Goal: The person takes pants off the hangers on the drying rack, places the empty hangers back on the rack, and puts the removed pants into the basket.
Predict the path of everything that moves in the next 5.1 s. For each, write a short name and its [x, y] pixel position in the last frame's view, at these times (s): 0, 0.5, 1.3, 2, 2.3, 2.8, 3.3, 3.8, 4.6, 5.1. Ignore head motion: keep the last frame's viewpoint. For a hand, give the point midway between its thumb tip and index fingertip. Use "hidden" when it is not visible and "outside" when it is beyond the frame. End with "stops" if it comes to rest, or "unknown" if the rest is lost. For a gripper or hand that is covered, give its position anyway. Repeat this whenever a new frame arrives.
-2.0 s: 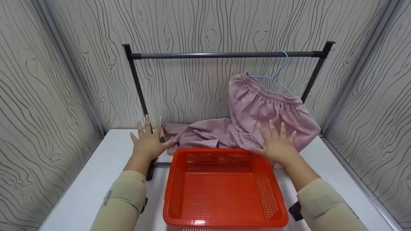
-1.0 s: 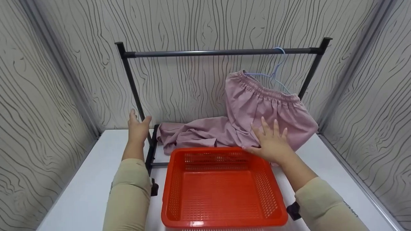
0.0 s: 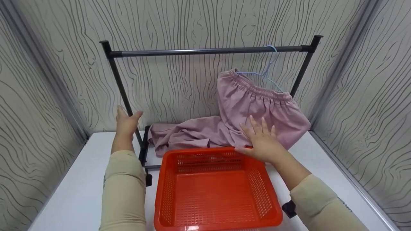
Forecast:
pink pants: [245, 117] [245, 117] [245, 117] [245, 117] [246, 118] [247, 118] [247, 117] [245, 115] [236, 117] [220, 120]
light blue wire hanger: [264, 76] [264, 76] [264, 76] [264, 76] [263, 77] [263, 78] [262, 76] [262, 72] [249, 74] [233, 79]
right hand: [243, 141] [243, 143] [262, 119] [294, 104] [292, 106] [293, 107] [293, 107] [295, 105] [288, 104] [279, 102]

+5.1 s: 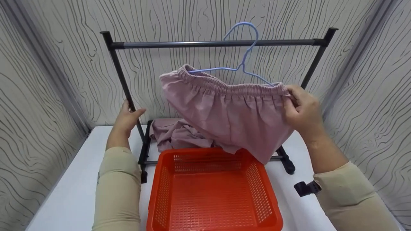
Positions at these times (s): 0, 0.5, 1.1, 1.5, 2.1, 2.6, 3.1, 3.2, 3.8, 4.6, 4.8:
pink pants: [225, 117] [217, 138] [213, 153] [212, 160] [213, 162] [213, 163] [216, 160] [215, 159] [218, 159] [220, 157] [221, 157]
light blue wire hanger: [240, 73] [218, 101] [209, 128] [210, 138] [217, 147] [218, 148] [223, 143] stops
left hand: [141, 109] [141, 110] [146, 118] [154, 128] [172, 155] [172, 169] [177, 166] [175, 167] [187, 165] [200, 160] [202, 158]
right hand: [289, 99] [269, 116] [254, 140] [253, 152] [253, 165] [254, 165] [260, 161] [261, 160] [258, 154] [250, 150] [250, 150]

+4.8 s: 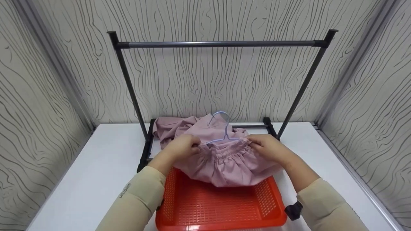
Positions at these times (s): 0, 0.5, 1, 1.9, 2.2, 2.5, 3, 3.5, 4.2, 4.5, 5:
pink pants: [222, 155] [221, 155] [224, 152] [225, 148] [226, 148] [225, 147] [224, 149] [223, 149] [223, 153] stops
light blue wire hanger: [227, 140] [224, 138] [221, 131] [217, 128] [216, 127] [215, 126] [214, 121] [215, 122] [219, 128] [221, 130] [222, 132]
left hand: [203, 156] [201, 152] [197, 146] [192, 142] [190, 141] [189, 139] [189, 138] [193, 142] [195, 146] stops
right hand: [251, 149] [255, 147] [267, 143] [279, 143] [282, 143] [286, 144] [281, 145] [272, 148] [271, 144] [274, 134] [270, 139]

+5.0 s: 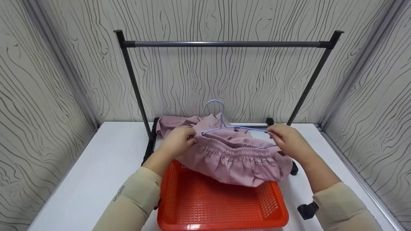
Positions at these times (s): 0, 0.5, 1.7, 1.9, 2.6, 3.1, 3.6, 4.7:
light blue wire hanger: [225, 132] [231, 131] [261, 120] [265, 114] [271, 93] [289, 79] [301, 80] [303, 83]
left hand: [201, 146] [199, 148] [196, 151] [196, 155] [192, 172] [191, 185] [194, 185] [193, 166]
right hand: [273, 139] [280, 135] [311, 126] [312, 125] [317, 118] [328, 113] [333, 113] [327, 108]

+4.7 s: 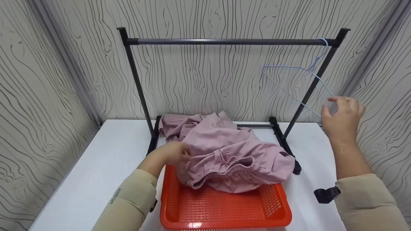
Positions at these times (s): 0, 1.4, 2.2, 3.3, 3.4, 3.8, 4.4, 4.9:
pink pants: [226, 155] [226, 155] [223, 154] [224, 157] [224, 157] [227, 154] [228, 143] [226, 137]
left hand: [196, 164] [186, 134] [188, 140] [197, 148] [195, 149] [199, 142] [197, 127] [189, 121]
right hand: [332, 108] [302, 144] [281, 154] [276, 152] [276, 150] [277, 141] [276, 126] [273, 122]

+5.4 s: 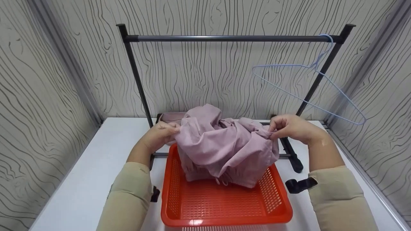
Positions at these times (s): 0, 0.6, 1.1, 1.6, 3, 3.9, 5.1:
pink pants: [223, 146] [220, 150] [218, 155] [216, 157] [216, 157] [216, 157] [212, 155]
left hand: [183, 139] [189, 169] [192, 188] [195, 198] [201, 153] [189, 132] [196, 147]
right hand: [274, 142] [270, 165] [259, 183] [254, 194] [254, 135] [258, 134] [238, 141]

